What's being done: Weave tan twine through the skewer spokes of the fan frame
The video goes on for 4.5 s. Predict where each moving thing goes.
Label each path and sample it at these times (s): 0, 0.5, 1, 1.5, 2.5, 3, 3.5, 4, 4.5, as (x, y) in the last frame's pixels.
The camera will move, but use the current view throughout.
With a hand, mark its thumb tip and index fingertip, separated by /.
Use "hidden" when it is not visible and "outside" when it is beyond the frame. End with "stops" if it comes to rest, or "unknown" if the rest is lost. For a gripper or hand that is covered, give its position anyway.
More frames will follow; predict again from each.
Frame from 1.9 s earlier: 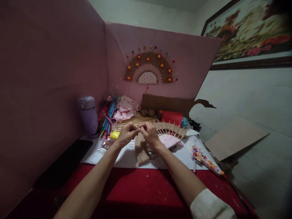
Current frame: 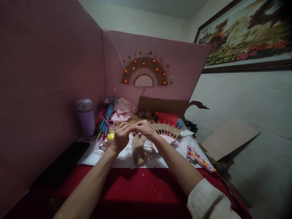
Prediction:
tan twine strand: (133, 127) (129, 124) (128, 124) (128, 124) (137, 118) (144, 111) (153, 121) (159, 123) (158, 120)
left hand: (132, 129)/(136, 130) (127, 125)/(128, 126) (127, 124)/(126, 127) (118, 121)/(119, 121) (110, 112)/(112, 113) (121, 96)/(122, 96) (145, 120)/(143, 124) (159, 152)/(163, 143) (148, 149)/(154, 146)
right hand: (133, 129)/(133, 131) (130, 125)/(130, 127) (134, 127)/(130, 126) (136, 126)/(135, 126) (163, 123)/(162, 124) (171, 123)/(170, 125) (166, 122)/(164, 123) (162, 120)/(162, 121) (161, 117)/(161, 118)

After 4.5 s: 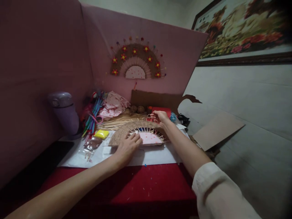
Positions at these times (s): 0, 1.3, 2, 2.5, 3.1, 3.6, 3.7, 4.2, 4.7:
woven skewer fan frame: (142, 130) (131, 115) (126, 131) (123, 137) (124, 140) (123, 138) (122, 137) (121, 135) (123, 128)
tan twine strand: (150, 116) (158, 111) (157, 115) (151, 119) (153, 121) (154, 123) (151, 126) (143, 128) (144, 128)
left hand: (137, 147)/(144, 144) (126, 127)/(126, 124) (113, 121)/(117, 120) (111, 127)/(115, 126) (113, 128)/(117, 127) unknown
right hand: (153, 113)/(153, 113) (163, 110)/(165, 109) (168, 113)/(166, 110) (155, 119)/(155, 125) (159, 117)/(157, 120) (160, 118)/(159, 122) (156, 121)/(157, 125) (145, 127)/(142, 128) (143, 128)/(143, 131)

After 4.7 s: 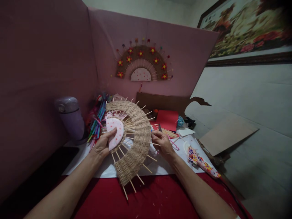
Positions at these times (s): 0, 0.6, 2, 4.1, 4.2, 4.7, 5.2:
woven skewer fan frame: (129, 133) (127, 128) (130, 121) (126, 108) (126, 107) (124, 105) (123, 105)
left hand: (117, 131)/(119, 127) (116, 130)/(117, 127) (122, 124)/(121, 120) (120, 114)/(119, 113) stops
right hand: (151, 134)/(151, 137) (155, 135)/(152, 135) (156, 134)/(153, 133) (158, 136)/(154, 134) (159, 135)/(155, 133) (156, 138)/(153, 135) (158, 134)/(157, 136)

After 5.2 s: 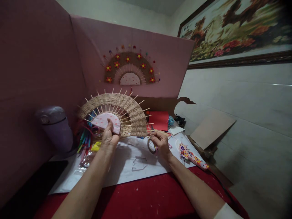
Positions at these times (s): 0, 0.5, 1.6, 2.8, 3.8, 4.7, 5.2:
woven skewer fan frame: (115, 111) (115, 111) (117, 112) (124, 119) (127, 122) (129, 126) (129, 124)
left hand: (110, 119)/(110, 118) (113, 120)/(114, 119) (115, 120)/(115, 118) (120, 122)/(120, 122) (120, 123)/(120, 121) (123, 125)/(124, 123) (121, 124)/(123, 122)

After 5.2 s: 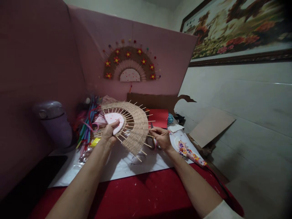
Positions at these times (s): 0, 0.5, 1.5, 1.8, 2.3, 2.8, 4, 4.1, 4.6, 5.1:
woven skewer fan frame: (128, 121) (129, 125) (131, 130) (130, 131) (131, 131) (131, 132) (132, 134) (132, 134) (130, 136) (129, 138)
tan twine strand: (150, 130) (151, 130) (154, 128) (154, 126) (155, 128) stops
left hand: (120, 121)/(122, 119) (123, 123)/(126, 121) (121, 124)/(123, 120) (123, 126)/(127, 124) (124, 126)/(128, 124) (124, 128)/(128, 125) (125, 129)/(129, 126) (124, 129)/(129, 127) (124, 131)/(128, 129) (124, 132)/(128, 130)
right hand: (151, 131)/(150, 132) (150, 130)/(150, 131) (155, 128)/(156, 131) (157, 127)/(156, 129) (154, 128)/(154, 130) (157, 127)/(156, 128) (157, 127)/(157, 129) (157, 127)/(157, 128) (159, 125)/(159, 128) (158, 127)/(161, 130)

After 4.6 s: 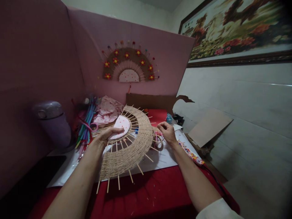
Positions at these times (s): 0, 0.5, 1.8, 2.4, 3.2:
woven skewer fan frame: (129, 136) (128, 137) (136, 141) (136, 136) (133, 128)
tan twine strand: (156, 127) (155, 128) (164, 127) (163, 126) (156, 127)
left hand: (123, 131)/(127, 129) (123, 131)/(127, 130) (128, 134)/(135, 131) (128, 131)/(134, 131) (124, 125)/(129, 124)

